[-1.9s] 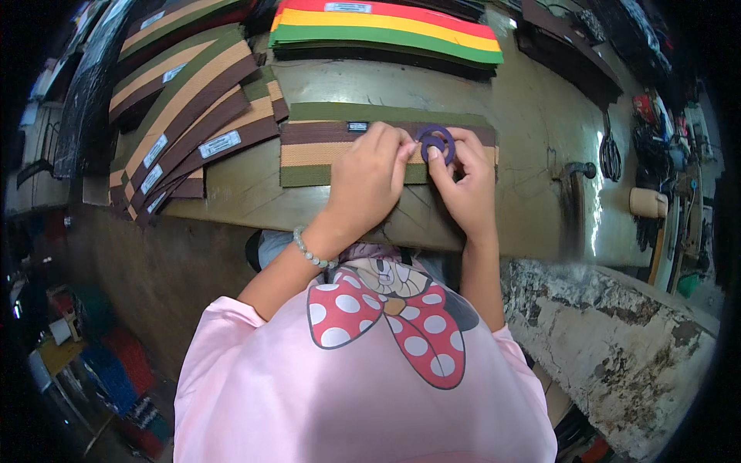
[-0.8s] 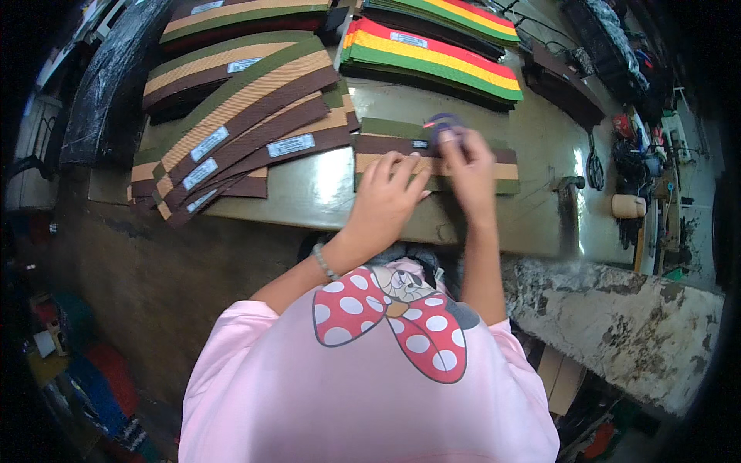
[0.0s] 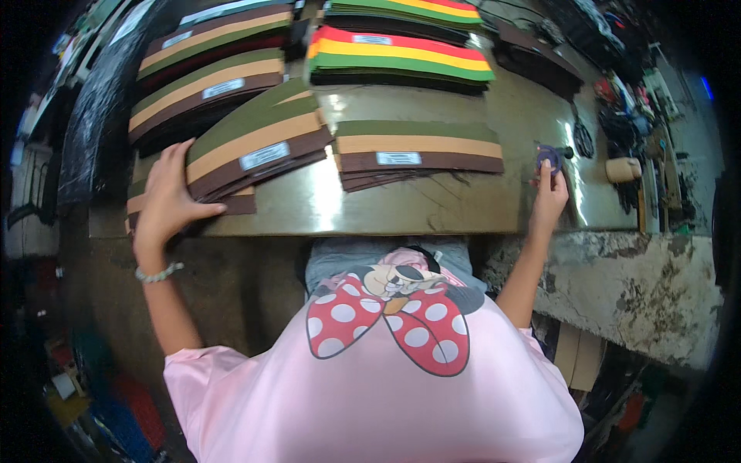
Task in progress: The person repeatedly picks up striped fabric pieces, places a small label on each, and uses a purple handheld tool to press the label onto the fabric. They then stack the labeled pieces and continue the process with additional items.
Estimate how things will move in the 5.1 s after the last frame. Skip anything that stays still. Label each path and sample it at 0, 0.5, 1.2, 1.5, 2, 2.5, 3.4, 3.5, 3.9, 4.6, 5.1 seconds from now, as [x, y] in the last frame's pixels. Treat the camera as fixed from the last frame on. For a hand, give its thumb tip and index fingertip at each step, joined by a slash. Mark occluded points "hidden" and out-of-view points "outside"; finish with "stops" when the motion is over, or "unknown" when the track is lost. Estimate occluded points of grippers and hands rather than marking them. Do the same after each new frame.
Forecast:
purple spiral incense coil: [548, 161] [476, 148] [391, 167] [387, 151] [486, 138] [472, 164] [459, 170] [458, 171] [474, 198] [470, 212] [458, 177]
green, tan and brown fabric strip: [257, 140] [230, 155] stops
green, tan and brown fabric strip: [419, 146] [421, 144] [419, 145] [419, 145] [415, 145] [426, 143] [427, 142] [427, 142] [409, 190] [408, 192] [401, 161]
stack of striped fabric strips: [415, 170] [415, 170] [415, 170] [415, 170] [415, 170] [415, 170] [423, 161] [423, 162] [406, 209] [403, 211] [399, 183]
left hand: [211, 210]/[190, 138] [380, 170]/[369, 149] [361, 169]/[357, 161] [363, 162]/[357, 157] [417, 183]/[421, 167] [444, 176]/[446, 166] [439, 175]/[437, 167] [439, 176]/[437, 168] [429, 233]/[432, 212] [430, 232]/[436, 215] [426, 191]/[428, 185]
right hand: [547, 162]/[539, 161] [472, 156]/[466, 151] [392, 177]/[399, 172] [388, 162]/[392, 159] [484, 140]/[475, 139] [473, 171]/[471, 165] [462, 179]/[467, 174] [460, 181]/[463, 172] [476, 203]/[461, 197] [469, 221]/[465, 211] [462, 184]/[457, 173]

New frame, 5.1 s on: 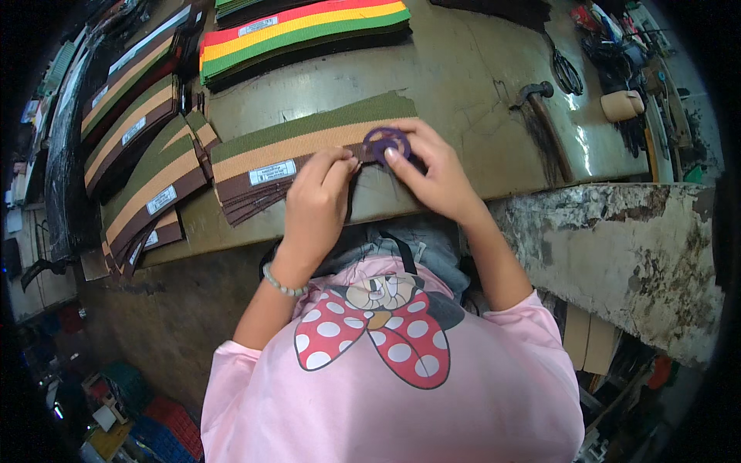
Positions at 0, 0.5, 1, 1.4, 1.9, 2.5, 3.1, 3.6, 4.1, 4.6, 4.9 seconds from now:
purple spiral incense coil: [387, 146] [381, 167] [526, 121] [513, 113] [552, 117] [376, 98] [354, 118] [269, 154] [272, 159] [270, 143] [268, 143]
green, tan and brown fabric strip: [315, 145] [315, 150] [310, 150] [313, 149] [327, 137] [314, 160] [317, 157] [309, 160] stops
left hand: [351, 172]/[351, 163] [348, 183]/[347, 176] [449, 139]/[460, 110] [256, 192]/[258, 173] [239, 144]/[241, 124] [342, 124]/[330, 115] [256, 119]/[254, 109] [249, 183]/[244, 185] [232, 173]/[227, 173] [247, 162]/[241, 164] [246, 168]/[240, 167]
right hand: [390, 154]/[387, 141] [386, 181]/[386, 164] [525, 133]/[512, 125] [511, 118]/[501, 115] [549, 123]/[536, 109] [370, 108]/[375, 113] [351, 127]/[363, 126] [269, 165]/[275, 154] [272, 171]/[284, 163] [268, 156]/[282, 148] [268, 150]/[283, 145]

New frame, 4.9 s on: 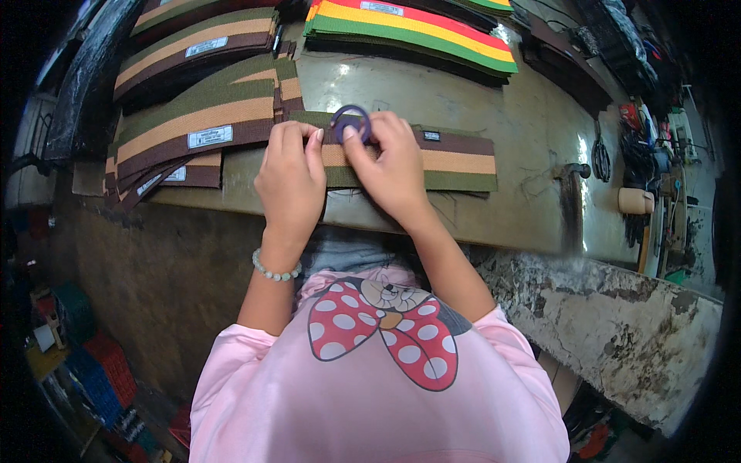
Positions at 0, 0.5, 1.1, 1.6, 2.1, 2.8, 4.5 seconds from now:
purple spiral incense coil: [351, 125] [525, 122] [587, 203] [573, 152] [606, 169] [577, 168] [577, 172]
green, tan and brown fabric strip: [391, 159] [406, 160] [393, 150] [329, 65] [236, 68] [216, 93] [216, 93]
left hand: [317, 140]/[310, 136] [394, 212]/[402, 196] [326, 183]/[337, 149] [220, 83]/[227, 58] [209, 108]/[210, 88] [446, 260]/[453, 252] [398, 238]/[400, 220]
right hand: [351, 132]/[363, 133] [530, 127]/[509, 112] [592, 204]/[585, 189] [573, 154]/[571, 160] [603, 172]/[600, 174] [574, 169]/[576, 174] [573, 175]/[587, 168]

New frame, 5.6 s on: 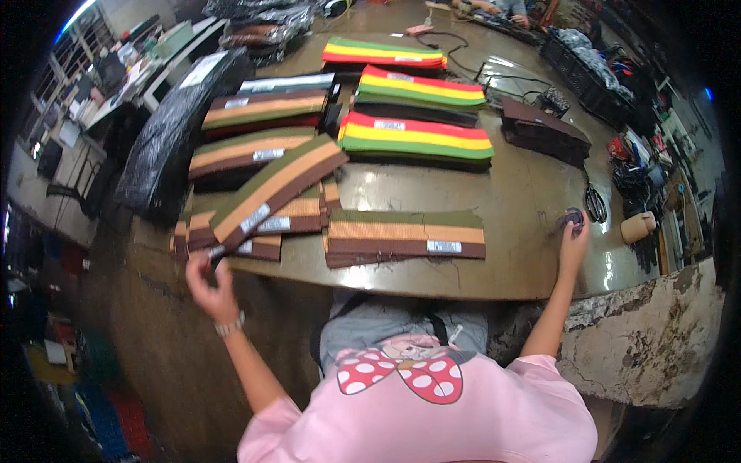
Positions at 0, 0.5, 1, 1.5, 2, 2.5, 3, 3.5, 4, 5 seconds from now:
purple spiral incense coil: [573, 220] [571, 220] [574, 221] [599, 218] [478, 236] [440, 253] [442, 251] [445, 248] [440, 243] [397, 242]
left hand: [223, 265]/[210, 259] [203, 211]/[216, 189] [171, 348]/[175, 352] [301, 288]/[299, 289] [423, 259]/[424, 252] [410, 258]/[409, 252] [418, 263]/[414, 251] [411, 232]/[407, 229] [414, 229]/[409, 228] [375, 265]/[373, 251]
right hand: [571, 220]/[583, 210] [571, 222]/[582, 210] [573, 218]/[583, 208] [591, 219]/[605, 213] [485, 241]/[494, 219] [441, 262]/[448, 238] [442, 260]/[449, 237] [442, 255]/[450, 232] [438, 249]/[451, 229] [398, 249]/[402, 225]

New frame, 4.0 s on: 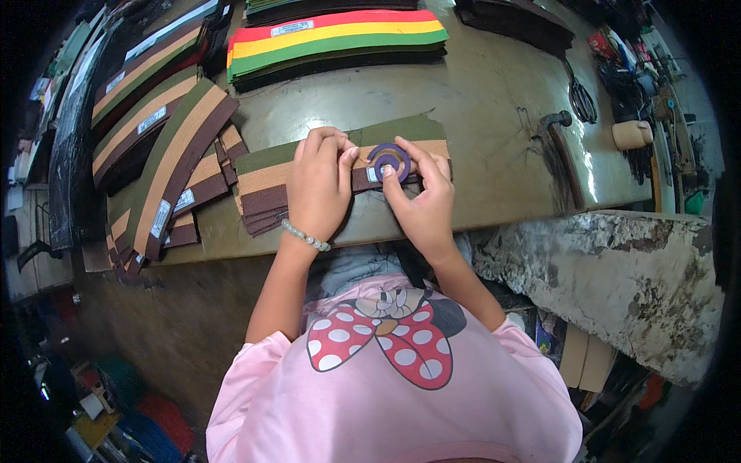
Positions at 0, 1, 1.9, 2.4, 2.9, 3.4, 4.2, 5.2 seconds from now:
purple spiral incense coil: [389, 163] [328, 177] [360, 168] [344, 188] [382, 159] [581, 164] [416, 161] [434, 143]
green, tan and brown fabric strip: [343, 162] [343, 160] [342, 160] [344, 161] [344, 157] [395, 174] [370, 178] [369, 173]
left hand: [350, 152]/[344, 151] [310, 210]/[302, 194] [328, 217]/[317, 210] [315, 205]/[311, 197] [306, 202]/[302, 182] [312, 158]/[316, 147] [387, 163]/[382, 159] [389, 140]/[380, 132]
right hand: [389, 172]/[401, 142] [331, 187]/[331, 153] [360, 173]/[363, 141] [348, 196]/[342, 164] [383, 164]/[389, 129] [569, 165]/[584, 146] [417, 168]/[422, 139] [432, 147]/[442, 122]

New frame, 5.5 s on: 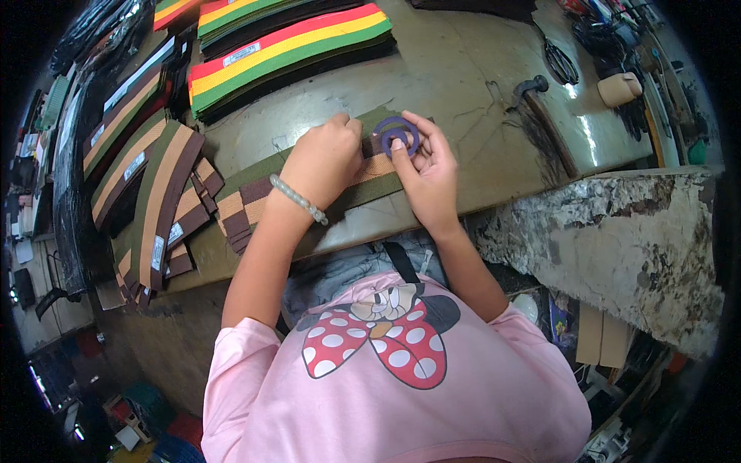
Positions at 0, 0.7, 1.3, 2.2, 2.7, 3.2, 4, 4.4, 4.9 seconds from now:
purple spiral incense coil: [396, 138] [373, 149] [339, 143] [317, 155] [314, 164] [401, 104] [397, 139] [385, 179] [372, 181]
green, tan and brown fabric strip: [345, 177] [343, 180] [348, 182] [346, 183] [344, 183] [335, 183] [156, 188] stops
stack of striped fabric strips: [315, 153] [315, 153] [315, 153] [315, 153] [315, 153] [315, 153] [317, 174] stops
left hand: [354, 151]/[346, 141] [348, 151]/[340, 145] [316, 168]/[304, 162] [285, 176]/[281, 169] [290, 173]/[283, 171] [340, 205]/[334, 183] [355, 198]/[353, 174] [347, 214]/[345, 202] [346, 223]/[345, 213]
right hand: [395, 143]/[401, 115] [376, 155]/[381, 124] [343, 148]/[344, 117] [320, 164]/[317, 131] [318, 173]/[311, 141] [401, 106]/[412, 81] [394, 145]/[400, 115] [392, 186]/[384, 159] [377, 194]/[365, 166]

